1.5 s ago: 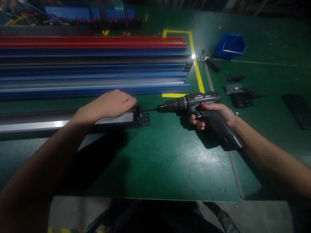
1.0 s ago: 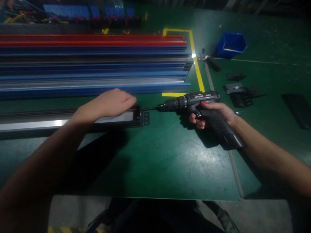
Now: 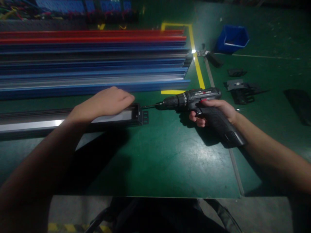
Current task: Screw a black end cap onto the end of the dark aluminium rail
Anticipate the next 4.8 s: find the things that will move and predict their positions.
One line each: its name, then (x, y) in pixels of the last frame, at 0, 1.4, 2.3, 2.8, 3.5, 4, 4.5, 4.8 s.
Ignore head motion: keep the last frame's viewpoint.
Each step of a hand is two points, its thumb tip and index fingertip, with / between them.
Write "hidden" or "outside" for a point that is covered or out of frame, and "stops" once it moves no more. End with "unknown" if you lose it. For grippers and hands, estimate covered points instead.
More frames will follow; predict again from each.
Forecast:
right hand: (203, 102)/(192, 112) (202, 102)/(191, 108) (203, 102)/(192, 111) (203, 102)/(190, 110) (203, 102)/(192, 111) (204, 103)/(193, 113) (204, 111)/(192, 112) (205, 110)/(194, 113)

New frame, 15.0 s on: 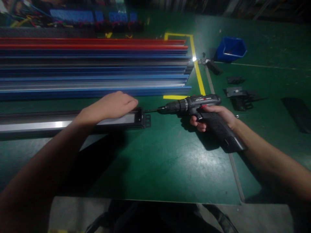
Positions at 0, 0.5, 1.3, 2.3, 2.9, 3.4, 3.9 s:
right hand: (204, 108)/(192, 115) (204, 107)/(193, 115) (203, 108)/(191, 115) (204, 108)/(193, 116) (204, 108)/(195, 117) (204, 114)/(193, 116) (203, 115)/(192, 115)

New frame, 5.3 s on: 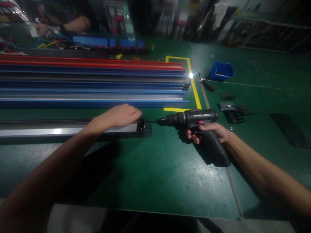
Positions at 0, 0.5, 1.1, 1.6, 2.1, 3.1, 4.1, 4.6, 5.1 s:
right hand: (200, 127)/(189, 133) (200, 128)/(190, 132) (200, 128)/(191, 132) (201, 127)/(191, 132) (200, 127)/(191, 132) (200, 123)/(191, 131) (200, 121)/(191, 131) stops

